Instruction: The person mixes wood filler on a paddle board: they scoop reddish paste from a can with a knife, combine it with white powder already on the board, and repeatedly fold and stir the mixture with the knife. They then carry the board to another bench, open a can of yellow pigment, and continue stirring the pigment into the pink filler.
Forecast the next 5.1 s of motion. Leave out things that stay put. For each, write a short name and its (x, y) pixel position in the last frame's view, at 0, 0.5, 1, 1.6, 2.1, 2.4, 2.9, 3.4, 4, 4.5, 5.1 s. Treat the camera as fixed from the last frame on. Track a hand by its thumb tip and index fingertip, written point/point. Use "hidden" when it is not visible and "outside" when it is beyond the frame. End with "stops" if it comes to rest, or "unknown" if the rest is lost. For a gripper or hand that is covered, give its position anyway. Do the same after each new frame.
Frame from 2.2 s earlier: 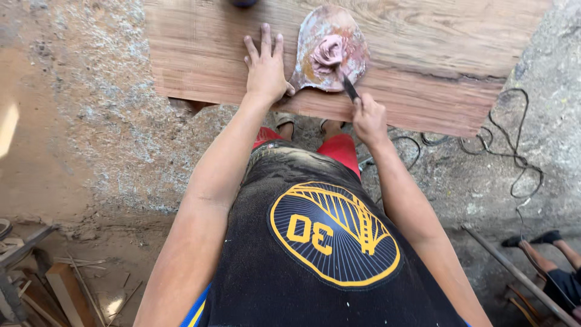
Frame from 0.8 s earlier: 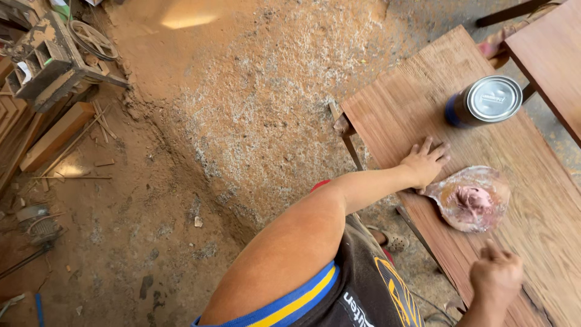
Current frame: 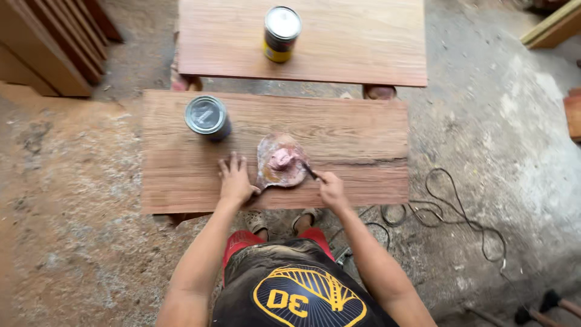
wooden paddle board with pink filler: (281, 162) (281, 162) (281, 161) (288, 152) (287, 159) (284, 156) (294, 161) (290, 160) (287, 157) (289, 152) (291, 165)
black-handled knife: (309, 170) (301, 176) (330, 190) (331, 185) (317, 186) (320, 199) (322, 185) (328, 174) (306, 189) (311, 183) (313, 207)
left hand: (261, 191)/(244, 154) (260, 194)/(253, 169) (261, 190)/(253, 171) (273, 187)/(259, 174) (264, 192)/(256, 175) (264, 191)/(257, 176) (266, 193)/(264, 178) (261, 191)/(257, 176) (268, 193)/(259, 180) (268, 188)/(260, 172) (270, 201)/(264, 188)
right hand: (318, 175)/(310, 166) (310, 195)/(309, 174) (339, 206)/(336, 196) (339, 205)/(337, 190) (322, 201)/(323, 184) (326, 216)/(327, 199) (331, 202)/(321, 200) (334, 199)/(328, 188) (317, 206)/(319, 192) (323, 204)/(314, 203) (325, 218)/(319, 209)

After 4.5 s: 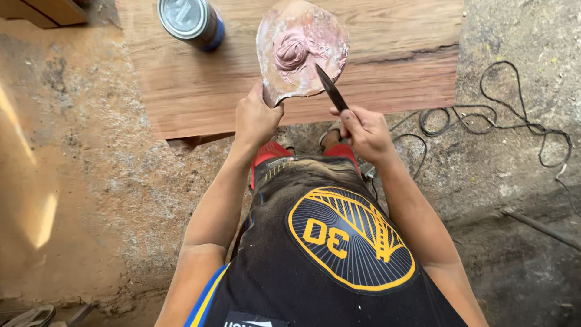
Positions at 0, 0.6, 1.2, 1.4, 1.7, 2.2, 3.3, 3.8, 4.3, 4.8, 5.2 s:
wooden paddle board with pink filler: (300, 50) (305, 69) (306, 64) (314, 75) (306, 73) (308, 71) (307, 67) (297, 60) (301, 66) (303, 66) (305, 63)
black-handled knife: (331, 90) (335, 119) (344, 111) (348, 111) (348, 121) (348, 126) (329, 110) (350, 107) (342, 119) (360, 109) (356, 112)
left hand: (281, 102)/(269, 83) (285, 117)/(277, 102) (285, 112)/(273, 97) (291, 119)/(281, 103) (285, 119)/(276, 104) (285, 119)/(280, 102) (289, 116)/(279, 104) (279, 110)/(273, 96) (280, 116)/(276, 99) (271, 111)/(262, 72) (275, 110)/(265, 74)
right hand: (347, 115)/(336, 115) (350, 130)/(342, 120) (360, 132)/(357, 123) (357, 130)/(355, 114) (361, 141)/(360, 124) (363, 142)/(356, 134) (350, 131)/(344, 114) (363, 129)/(359, 113) (360, 132)/(356, 124) (375, 125)/(371, 112) (366, 132)/(362, 118)

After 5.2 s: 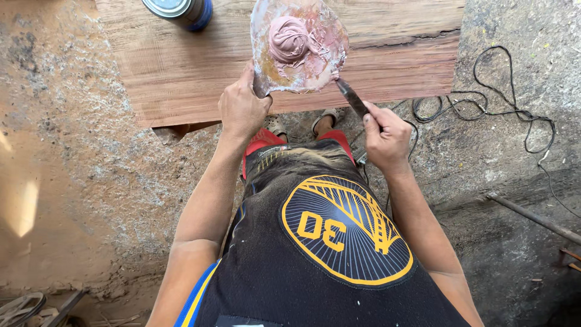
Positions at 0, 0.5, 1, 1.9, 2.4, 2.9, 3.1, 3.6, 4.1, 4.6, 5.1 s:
wooden paddle board with pink filler: (298, 44) (309, 53) (317, 55) (317, 71) (325, 70) (329, 67) (332, 65) (331, 70) (316, 71) (314, 81) (330, 59)
black-handled knife: (351, 97) (362, 97) (356, 93) (333, 108) (352, 86) (363, 102) (344, 99) (345, 97) (346, 95) (364, 102) (322, 110)
left hand: (265, 95)/(255, 55) (273, 100)/(265, 63) (276, 104)/(269, 64) (281, 112)/(274, 74) (288, 110)/(283, 73) (296, 110)/(289, 68) (294, 113)/(288, 69) (295, 113)/(291, 71) (289, 108)/(283, 84) (298, 119)/(295, 113) (322, 109)/(321, 105)
right hand: (361, 119)/(358, 104) (379, 112)/(376, 98) (374, 113)/(370, 108) (351, 119)/(348, 114) (369, 123)/(360, 107) (371, 120)/(368, 105) (361, 121)/(359, 107) (378, 118)/(371, 102) (358, 118)/(354, 105) (374, 122)/(370, 114) (329, 130)/(326, 122)

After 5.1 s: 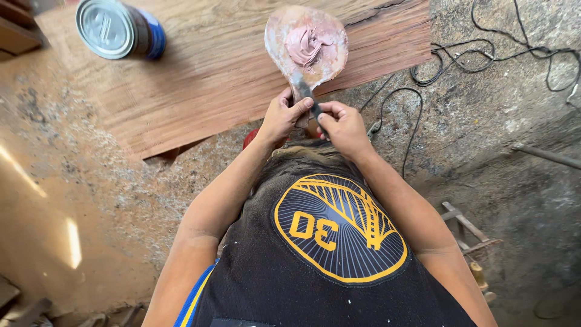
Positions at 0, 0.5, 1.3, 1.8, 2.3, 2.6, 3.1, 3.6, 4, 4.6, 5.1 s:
wooden paddle board with pink filler: (306, 47) (307, 30) (499, 98) outside outside outside outside outside outside outside outside
black-handled knife: (310, 100) (290, 91) (452, 113) (550, 90) outside outside (558, 291) outside outside outside outside
left hand: (309, 100)/(308, 95) (293, 84)/(291, 84) (459, 112)/(454, 112) (567, 86)/(558, 84) outside outside outside outside outside outside outside
right hand: (321, 118)/(316, 111) outside outside outside (558, 187)/(550, 178) outside (553, 285)/(554, 282) (527, 324)/(525, 320) outside outside outside

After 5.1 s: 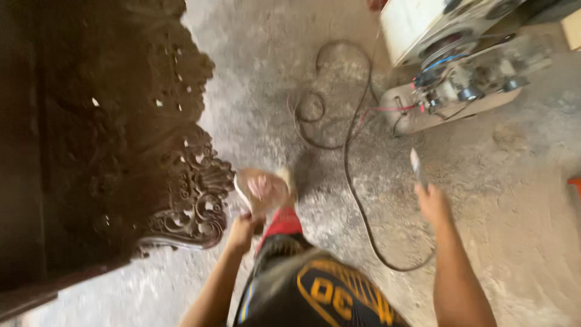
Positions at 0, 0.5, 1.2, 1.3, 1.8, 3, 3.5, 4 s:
wooden paddle board with pink filler: (261, 189) (268, 31) outside outside outside outside outside outside
black-handled knife: (417, 170) (373, 29) outside outside outside outside outside outside
left hand: (265, 215)/(266, 214) (274, 61)/(274, 62) outside outside outside outside outside unknown
right hand: (413, 188)/(415, 198) (366, 57)/(363, 65) outside outside outside outside outside outside

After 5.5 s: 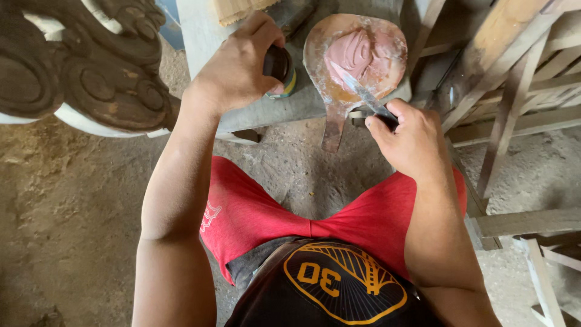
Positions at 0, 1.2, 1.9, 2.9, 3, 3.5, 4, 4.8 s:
black-handled knife: (370, 100) (416, 92) (418, 100) (343, 90) (333, 98) (329, 89) (348, 85) (358, 80)
small can of yellow pigment: (282, 76) (288, 91) (288, 91) (307, 85) (310, 87) (312, 86) (307, 80) (304, 77)
small round can lid: (276, 63) hidden hidden (242, 63) stops
left hand: (280, 89)/(281, 46) (323, 256)/(330, 281) outside (308, 108)/(281, 68) (310, 113)/(286, 71) (315, 108)/(290, 67) (310, 103)/(281, 61) (316, 95)/(277, 63)
right hand: (371, 119)/(387, 118) (412, 108)/(434, 117) (415, 114)/(433, 123) (375, 90)/(367, 81) (366, 103)/(357, 91) (346, 88)/(345, 79) (378, 79)/(374, 72) (390, 78)/(391, 69)

